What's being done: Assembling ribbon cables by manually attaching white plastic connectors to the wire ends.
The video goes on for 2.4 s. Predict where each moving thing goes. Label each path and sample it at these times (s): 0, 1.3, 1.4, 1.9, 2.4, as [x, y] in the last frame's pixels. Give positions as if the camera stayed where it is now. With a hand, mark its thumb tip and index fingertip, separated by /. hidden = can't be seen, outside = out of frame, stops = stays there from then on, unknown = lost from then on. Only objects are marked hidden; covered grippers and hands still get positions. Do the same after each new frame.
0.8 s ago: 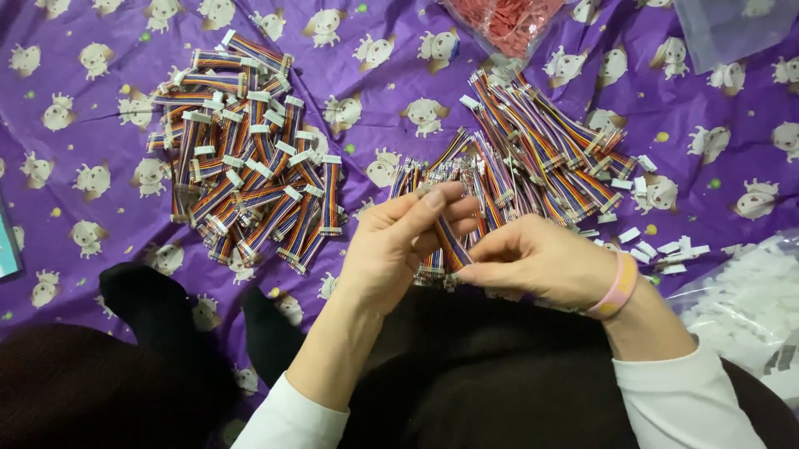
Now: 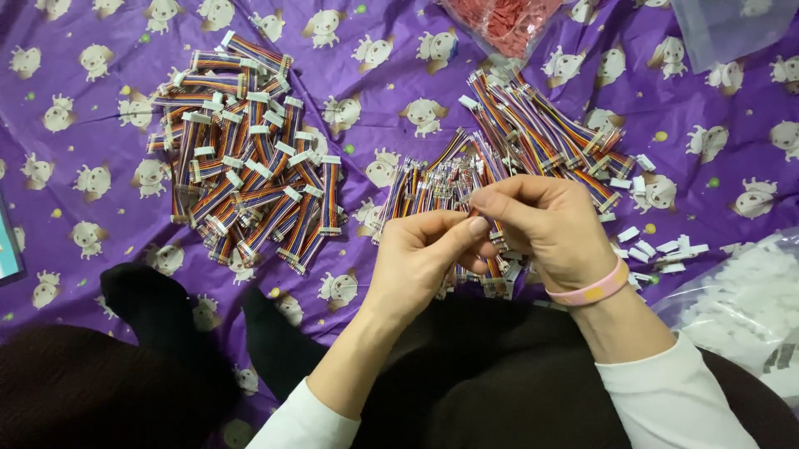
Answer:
multicolored ribbon cable: [488, 253] [460, 257] [460, 258] [453, 253] [451, 252]
left hand: [480, 226]/[487, 227] [445, 250]/[456, 247] [448, 255]/[458, 252] [441, 258]/[449, 258] [445, 258]/[448, 262]
right hand: [480, 194]/[476, 200] [465, 232]/[452, 227] [468, 245]/[453, 234] [480, 241]/[469, 229] [475, 243]/[464, 228]

